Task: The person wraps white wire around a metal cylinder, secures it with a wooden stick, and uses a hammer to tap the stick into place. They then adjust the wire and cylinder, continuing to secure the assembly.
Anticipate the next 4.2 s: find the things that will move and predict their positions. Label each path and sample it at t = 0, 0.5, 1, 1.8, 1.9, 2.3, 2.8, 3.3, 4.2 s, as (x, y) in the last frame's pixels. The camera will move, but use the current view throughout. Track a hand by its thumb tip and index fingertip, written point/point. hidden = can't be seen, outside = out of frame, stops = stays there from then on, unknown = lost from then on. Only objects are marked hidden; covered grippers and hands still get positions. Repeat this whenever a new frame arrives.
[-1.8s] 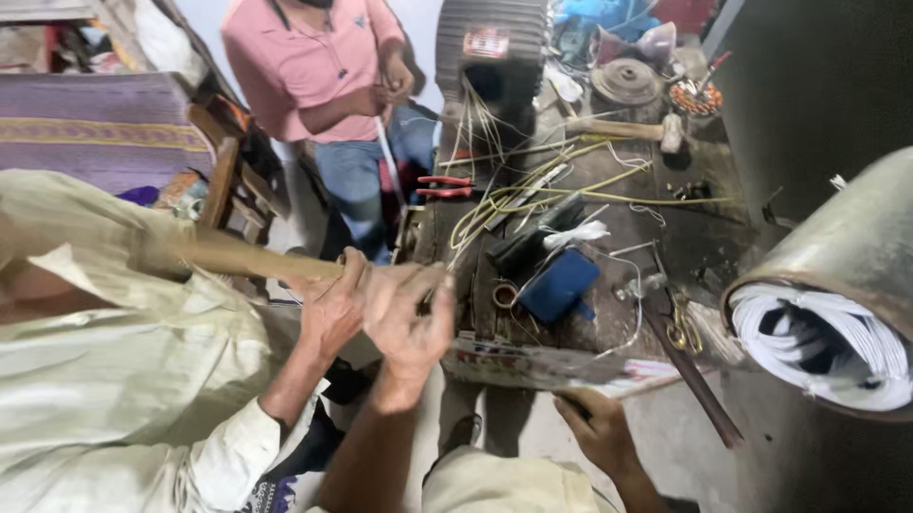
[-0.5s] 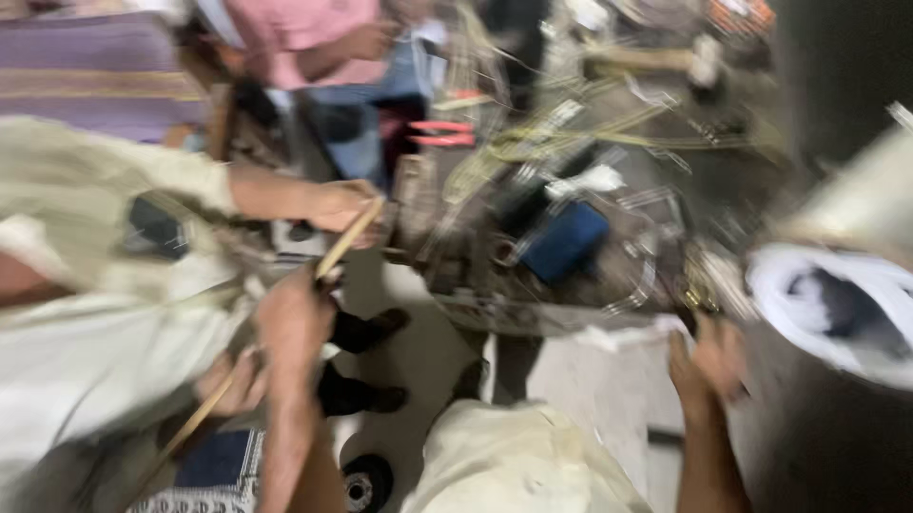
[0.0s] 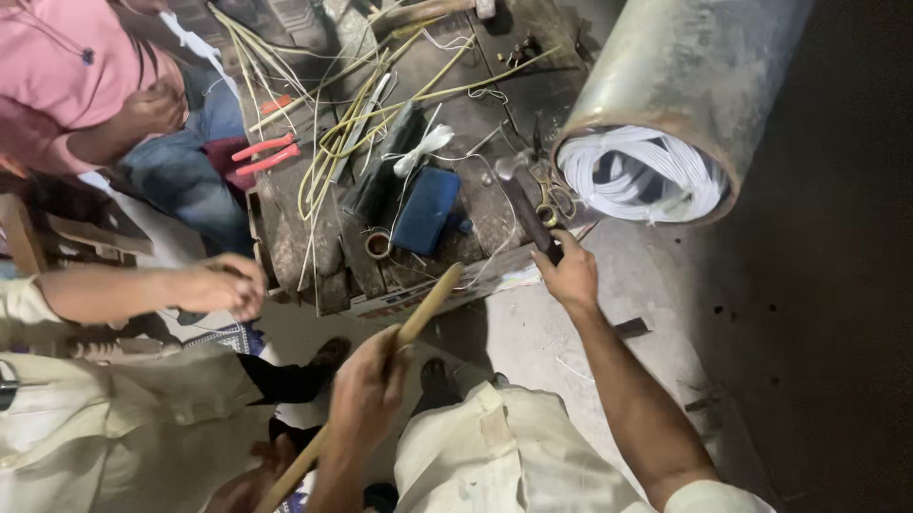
long flat wooden stick: (317, 449) (404, 374) (567, 306) (508, 409) (506, 412) (487, 387) (492, 391) (504, 396) (493, 381)
ball-peen hammer: (528, 217) (542, 212) (584, 384) (614, 388) (611, 382) (616, 324) (645, 328) (647, 334) (688, 322)
left hand: (408, 345)/(401, 324) (440, 322)/(457, 313) (533, 323)/(545, 325) (611, 284)/(608, 303) (615, 283)/(610, 301) (597, 260)/(595, 277) (617, 254)/(609, 276) (629, 247)/(626, 270) (633, 227)/(639, 253)
right hand: (535, 253)/(552, 232) (547, 243)/(569, 231) (543, 384)/(551, 381) (566, 381)/(580, 375) (562, 371)/(577, 366) (560, 310)/(579, 300) (586, 308)/(605, 299) (593, 309)/(611, 310) (631, 306)/(649, 292)

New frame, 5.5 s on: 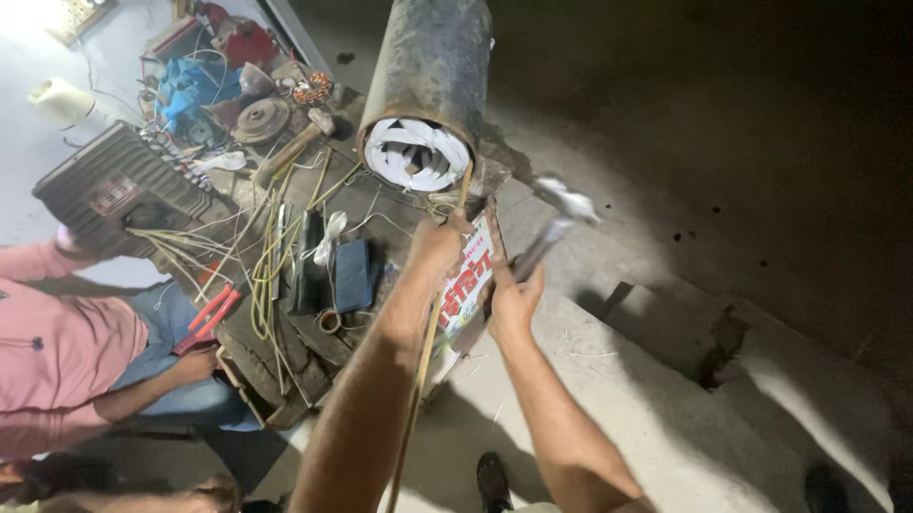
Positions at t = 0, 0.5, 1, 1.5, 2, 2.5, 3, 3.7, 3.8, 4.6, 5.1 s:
long flat wooden stick: (427, 349) (447, 208) (403, 344) (421, 341) (457, 326) (408, 312) (358, 292) (353, 272) (349, 272) (313, 234) (329, 201)
ball-peen hammer: (531, 259) (485, 263) (562, 302) (551, 317) (549, 244) (553, 231) (477, 114) (439, 6) outside outside outside
left hand: (461, 209)/(470, 234) (447, 208)/(453, 231) (434, 257)/(443, 278) (449, 224)/(462, 243) (462, 165)/(480, 187) (410, 199)/(434, 222) (359, 178)/(377, 203) (368, 144)/(386, 169) (362, 142)/(379, 166) (326, 238)/(330, 229) (330, 232)/(340, 234)
right hand: (488, 259)/(504, 258) (472, 267)/(482, 252) (529, 312)/(543, 310) (523, 325)/(537, 327) (512, 246)/(533, 235) (520, 244)/(539, 241) (477, 152)/(473, 80) (425, 42)/outside (407, 25)/outside (416, 38)/(356, 11) (422, 4)/outside

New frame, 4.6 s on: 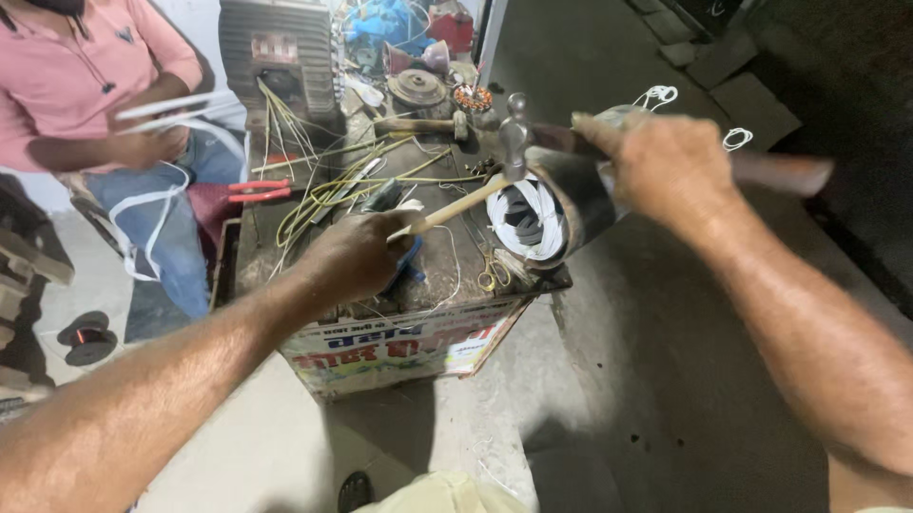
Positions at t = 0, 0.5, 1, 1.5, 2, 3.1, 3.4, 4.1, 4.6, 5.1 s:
long flat wooden stick: (407, 231) (439, 217) (302, 314) (305, 318) (306, 324) (298, 330) (291, 343) (286, 334) (292, 341) (330, 377)
ball-peen hammer: (649, 154) (671, 132) (660, 192) (656, 116) (633, 197) (635, 155) (599, 31) (544, 72) (555, 127) (544, 112)
left hand: (414, 244)/(420, 236) (420, 241)/(423, 246) (434, 258)/(462, 228) (426, 248)/(446, 223) (432, 265)/(456, 213) (432, 247)/(436, 248) (422, 251)/(434, 244) (415, 255)/(426, 238) (409, 256)/(426, 233) (427, 292)/(438, 270)
right hand: (610, 168)/(585, 115) (633, 150)/(595, 106) (623, 203)/(580, 169) (611, 128)/(648, 51) (576, 172)/(568, 117) (555, 144)/(529, 91) (559, 63)/(558, 24) (484, 100)/(456, 47) (543, 146)/(492, 133) (502, 144)/(478, 153)

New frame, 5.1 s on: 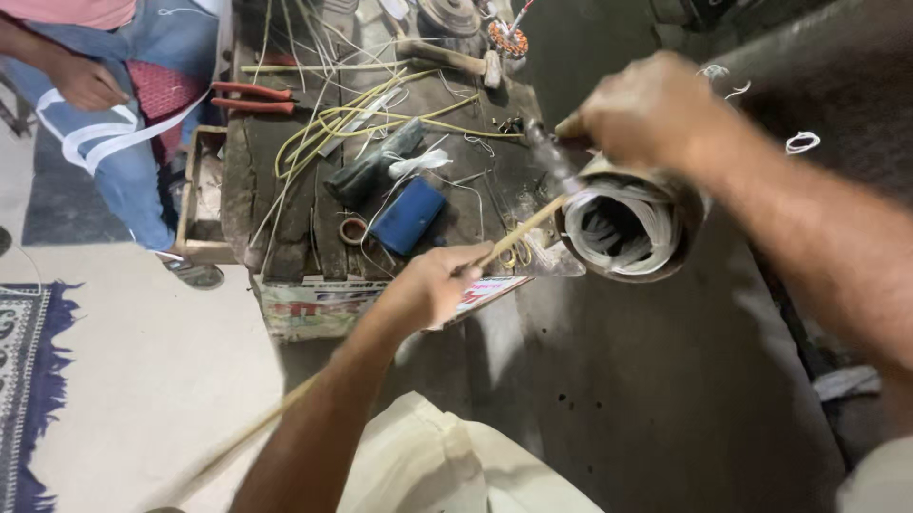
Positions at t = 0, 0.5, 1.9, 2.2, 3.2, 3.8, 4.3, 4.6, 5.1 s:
long flat wooden stick: (357, 352) (480, 296) (521, 332) (515, 337) (504, 402) (538, 375) (544, 358) (553, 352) (565, 381)
ball-peen hammer: (671, 103) (646, 41) (683, 90) (718, 142) (666, 131) (664, 122) (616, 130) (584, 87) (582, 133)
left hand: (478, 273)/(491, 250) (484, 305)/(492, 282) (521, 338)/(527, 305) (522, 342)/(525, 306) (525, 387)/(510, 359) (545, 385)/(545, 363) (548, 364)/(552, 342) (559, 360)/(563, 340) (578, 373)/(575, 344)
right hand: (607, 126)/(569, 126) (600, 89)/(537, 53) (658, 142)/(569, 100) (657, 168)/(626, 158) (629, 159)/(613, 136) (645, 145)/(634, 124) (590, 163)/(574, 147) (593, 115)/(600, 105) (614, 139)/(586, 127)

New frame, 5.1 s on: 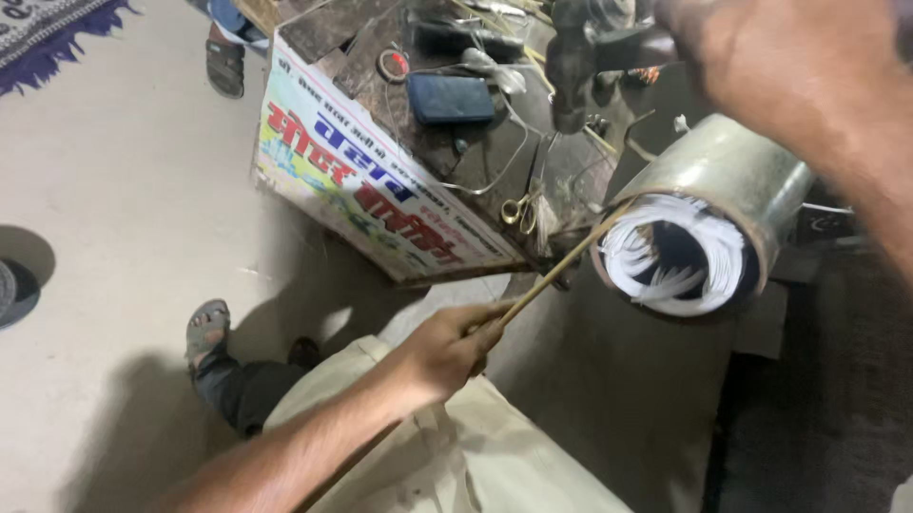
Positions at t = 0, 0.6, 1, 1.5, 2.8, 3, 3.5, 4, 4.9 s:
long flat wooden stick: (485, 331) (509, 299) (518, 309) (510, 314) (514, 315) (521, 319) (441, 415) (453, 427) (477, 445)
ball-peen hammer: (699, 36) (749, 99) (732, 66) (734, 4) (800, 33) (732, 127) (716, 110) (712, 87) (673, 126)
left hand: (505, 326)/(521, 306) (510, 310)/(530, 293) (525, 313)/(544, 294) (513, 315)/(533, 291) (518, 322)/(525, 293) (523, 324)/(528, 295) (513, 336)/(534, 318) (522, 343)/(542, 325) (544, 350)/(559, 325)
right hand: (729, 60)/(707, 35) (697, 116)/(706, 102) (709, 103)/(719, 80) (745, 86)/(768, 54) (760, 98)/(765, 69) (730, 162)/(709, 117) (693, 105)/(669, 90) (666, 124)/(676, 102) (722, 150)/(698, 142)

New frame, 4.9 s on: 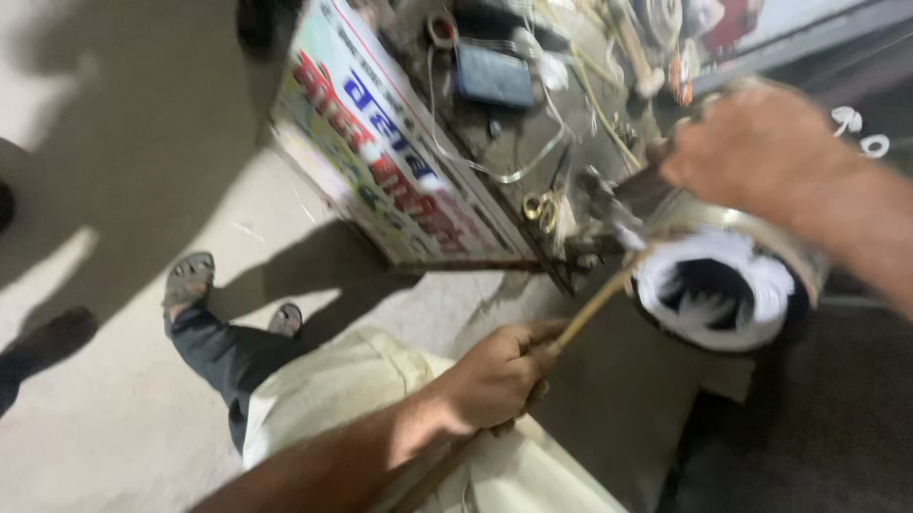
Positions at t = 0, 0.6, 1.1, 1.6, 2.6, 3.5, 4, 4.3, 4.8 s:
long flat wooden stick: (478, 435) (517, 369) (450, 405) (435, 390) (333, 256) (395, 206) (429, 193) (540, 156) (767, 288)
ball-peen hammer: (728, 143) outside (905, 123) (893, 118) (540, 244) (626, 167) stops
metal cylinder with white wire windings: (735, 249) (735, 249) (735, 249) (735, 249) (735, 249) (735, 249) (739, 235) (742, 237) (754, 232)
left hand: (564, 347)/(578, 326) (530, 368)/(542, 338) (563, 336)/(573, 303) (516, 347)/(522, 312) (337, 272)/(348, 259) (395, 218)/(405, 213) (428, 213)/(440, 211) (527, 211)/(525, 185) (689, 271)/(773, 223)
right hand: (773, 175)/(748, 164) (851, 165)/(876, 128) (873, 178)/outside (850, 158)/(904, 109) (528, 225)/(541, 208) (675, 322)/(685, 326) (680, 331)/(776, 298) (691, 329)/(783, 288) (684, 312)/(776, 287)

